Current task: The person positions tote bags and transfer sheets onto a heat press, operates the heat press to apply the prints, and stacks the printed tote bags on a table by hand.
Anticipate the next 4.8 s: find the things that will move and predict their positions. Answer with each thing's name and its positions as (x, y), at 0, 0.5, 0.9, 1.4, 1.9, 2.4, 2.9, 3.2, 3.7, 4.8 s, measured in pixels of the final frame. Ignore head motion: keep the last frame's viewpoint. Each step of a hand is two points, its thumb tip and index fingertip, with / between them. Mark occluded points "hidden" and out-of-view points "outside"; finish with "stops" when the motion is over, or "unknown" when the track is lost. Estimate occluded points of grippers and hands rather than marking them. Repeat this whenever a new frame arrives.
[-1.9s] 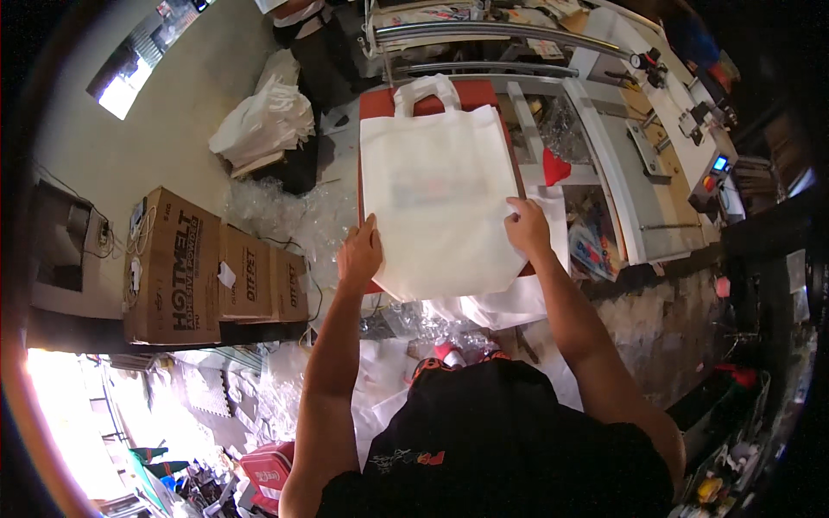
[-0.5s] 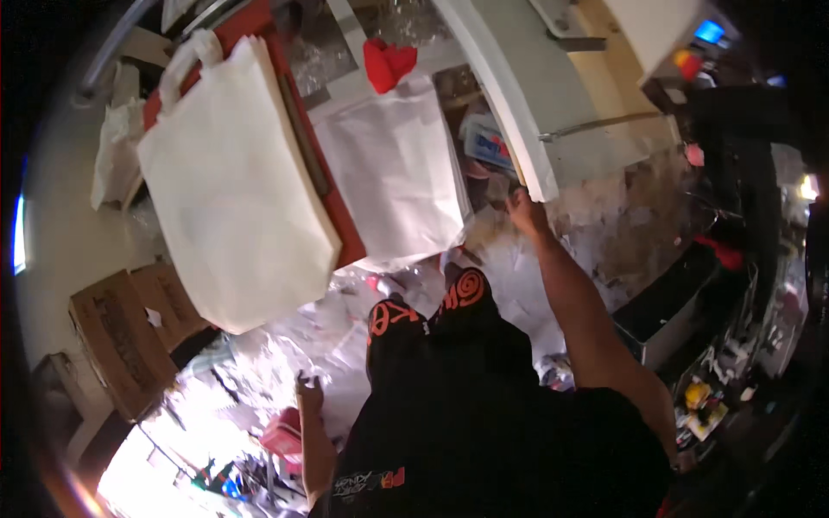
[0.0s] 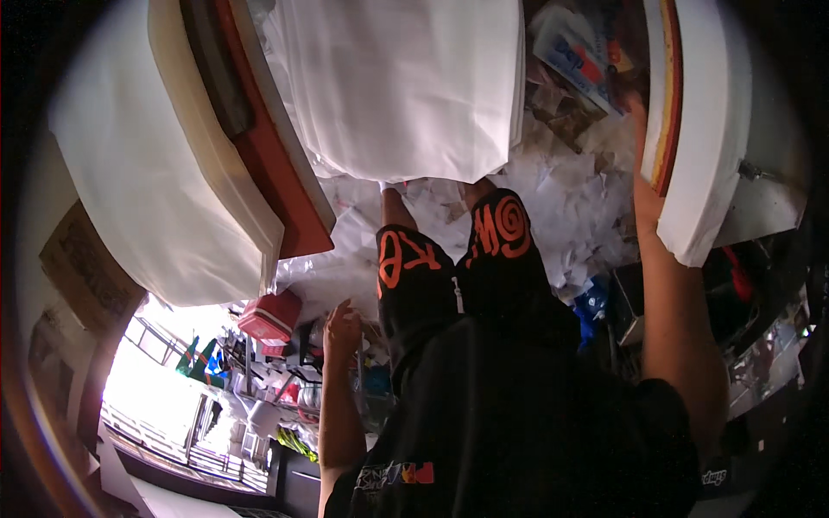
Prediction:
clear logo transfer sheet: (576, 58) (587, 64) (604, 101) (242, 418) (115, 127) (94, 150) (88, 155) (89, 153) (88, 153) (71, 197)
left hand: (357, 316)/(349, 302) (348, 305)/(341, 290) (380, 271)/(374, 254) (214, 312)/(210, 294) (92, 159)/(88, 139) (94, 161)/(90, 147) (119, 195)/(101, 174) (119, 194)/(100, 172) (119, 192)/(101, 166) (135, 245)/(131, 237)
right hand: (625, 104)/(632, 109) (636, 100)/(640, 103) (597, 143)/(600, 140) (386, 345)/(367, 300) unknown

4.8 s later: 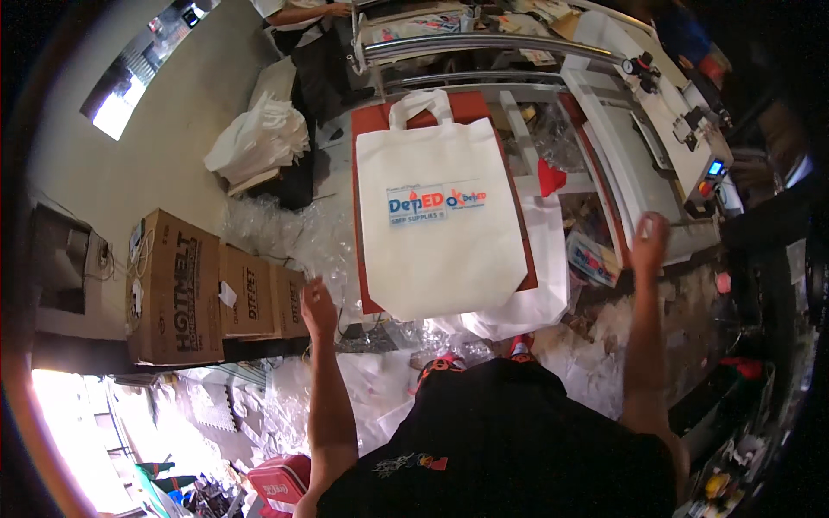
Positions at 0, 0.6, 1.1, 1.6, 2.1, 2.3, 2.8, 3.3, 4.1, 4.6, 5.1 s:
heat press head with control panel: (657, 149) (657, 149) (657, 149) (639, 168) (558, 195) (496, 210) (496, 236) stops
clear logo transfer sheet: hidden hidden hidden hidden (650, 190) (650, 190) (650, 190) (650, 190) (650, 190) (636, 188) (638, 246)
left hand: (327, 289)/(325, 283) (384, 414)/(384, 417) (388, 394)/(386, 394) (437, 405)/(434, 407) (467, 421)/(464, 422) (481, 443)/(479, 444) (488, 460)/(488, 459) (462, 453)/(461, 451) (542, 430)/(538, 430) (536, 439)/(532, 439) (539, 431)/(535, 432)
right hand: (641, 220)/(646, 215) (689, 212)/(695, 203) (691, 210)/(695, 200) (659, 218)/(663, 207) (554, 233)/(547, 219) (489, 239)/(479, 225) (486, 247)/(474, 226) (616, 267)/(612, 259) (658, 201)/(659, 190) (655, 179)/(657, 169) (647, 275)/(644, 273)

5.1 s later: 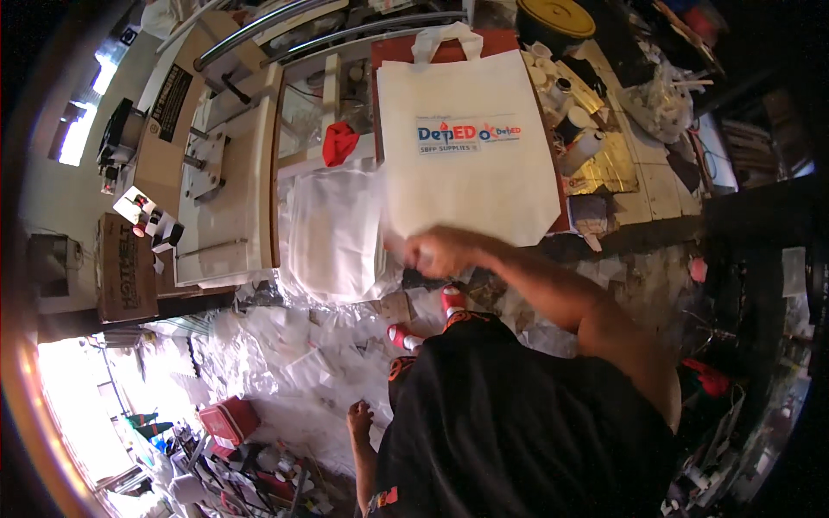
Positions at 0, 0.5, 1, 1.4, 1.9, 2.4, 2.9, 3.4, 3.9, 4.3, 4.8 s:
white printed tote bags: (468, 149) (449, 147) (440, 162) (442, 157) (388, 404) outside outside outside outside outside outside
left hand: (363, 404)/(365, 404) (384, 410)/(386, 410) (450, 419)/(451, 416) (470, 437)/(472, 434) (484, 447)/(477, 447) outside outside outside outside stops
right hand: (423, 258)/(419, 254) (396, 198)/(370, 195) (404, 190)/(379, 189) (410, 169)/(385, 159) (319, 429)/(287, 431) outside outside outside outside outside outside

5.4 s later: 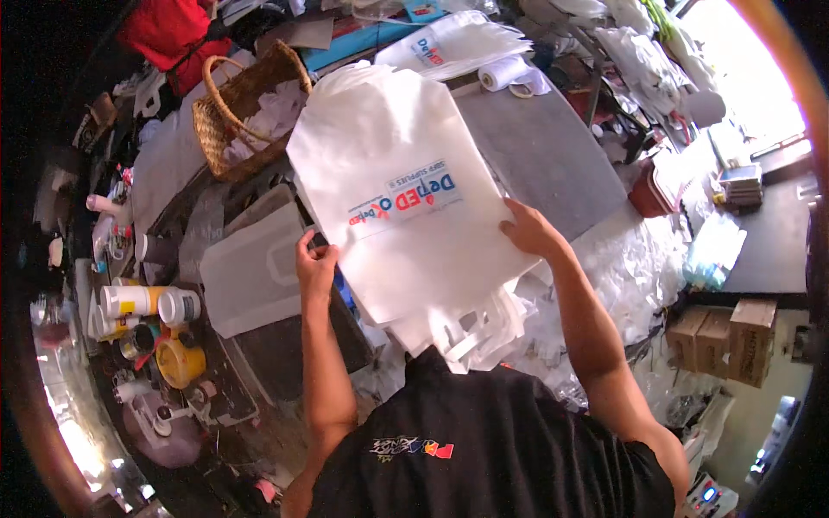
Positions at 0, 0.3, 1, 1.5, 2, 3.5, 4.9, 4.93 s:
white tote bag: (608, 460) (608, 460) (608, 460) (608, 460) (627, 484) outside stops
left hand: (336, 248)/(312, 233) (332, 234)/(297, 208) (586, 370)/(601, 352) (588, 356)/(588, 343) (637, 425)/(624, 418) outside (595, 475)/(594, 473) (593, 462)/(592, 459)
right hand: (503, 225)/(505, 197) (570, 260)/(579, 240) (525, 494)/(521, 494) (585, 485)/(577, 483) (603, 508)/(602, 506) outside outside (506, 512)/(497, 511)

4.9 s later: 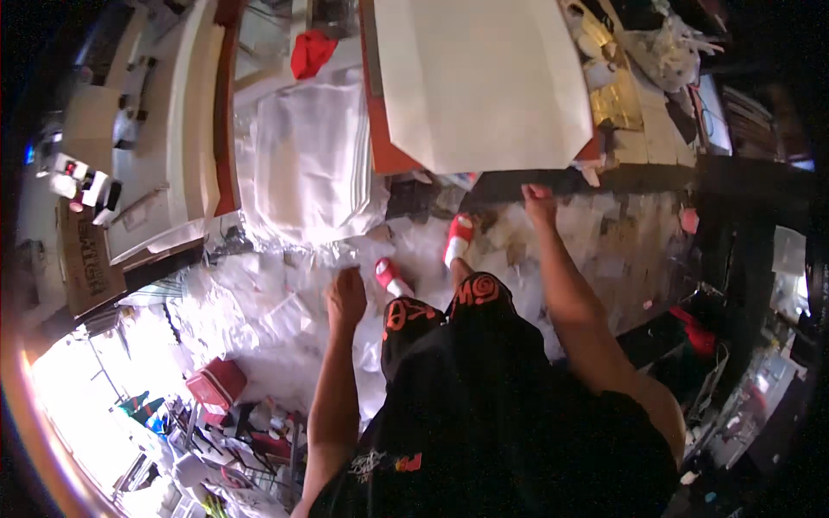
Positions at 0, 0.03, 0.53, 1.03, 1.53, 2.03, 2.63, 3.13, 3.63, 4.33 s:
clear logo transfer sheet: (445, 156) (445, 156) (445, 156) (457, 174) (477, 209) (497, 46) (494, 26) stops
left hand: (355, 271)/(354, 266) (357, 293)/(355, 289) (328, 377)/(330, 377) (346, 352)/(348, 351) (397, 262)/(391, 249) (334, 129)/(333, 115) (425, 68)/(413, 43) (422, 72)/(415, 55) (416, 76)/(407, 55) (171, 151)/(145, 146)
right hand: (530, 184)/(536, 191) (510, 185)/(519, 194) (494, 167)/(498, 166) (487, 160)/(496, 156) (479, 242)/(475, 240) (551, 38)/(547, 33) (534, 75)/(544, 52) (535, 74)/(543, 52) (534, 77)/(542, 54) (542, 71)/(555, 47)

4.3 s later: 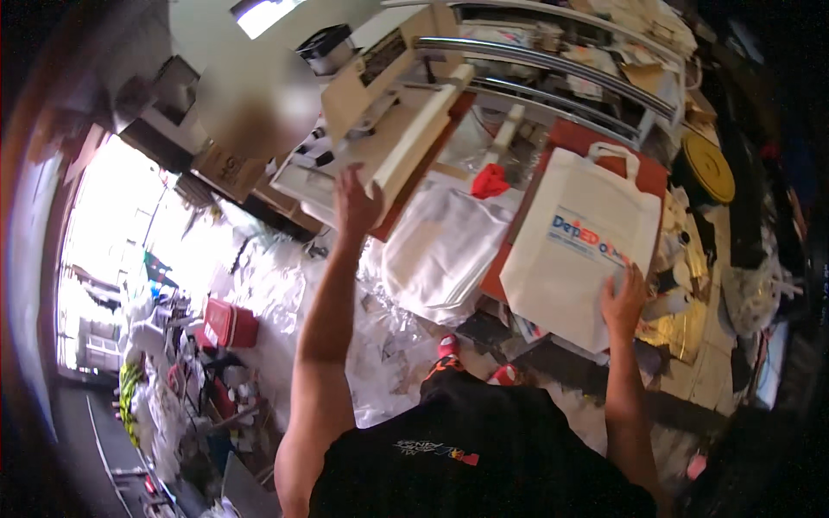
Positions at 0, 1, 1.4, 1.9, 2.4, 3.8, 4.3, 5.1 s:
heat press head with control panel: (363, 136) (445, 163) (531, 205) (580, 225) (580, 223) (518, 192) stops
left hand: (374, 184)/(361, 166) (419, 201)/(412, 192) (508, 242)/(507, 232) (350, 337)/(354, 335) (304, 388)/(311, 396) (266, 348)/(271, 351) (287, 272)/(289, 275) (279, 339)/(278, 342)
right hand: (613, 280)/(630, 264) (608, 280)/(631, 264) (583, 264)/(598, 249) (580, 277)/(598, 263) (580, 259)/(596, 260) (386, 163)/(387, 162) (416, 381)/(420, 378) (460, 285)/(476, 289)

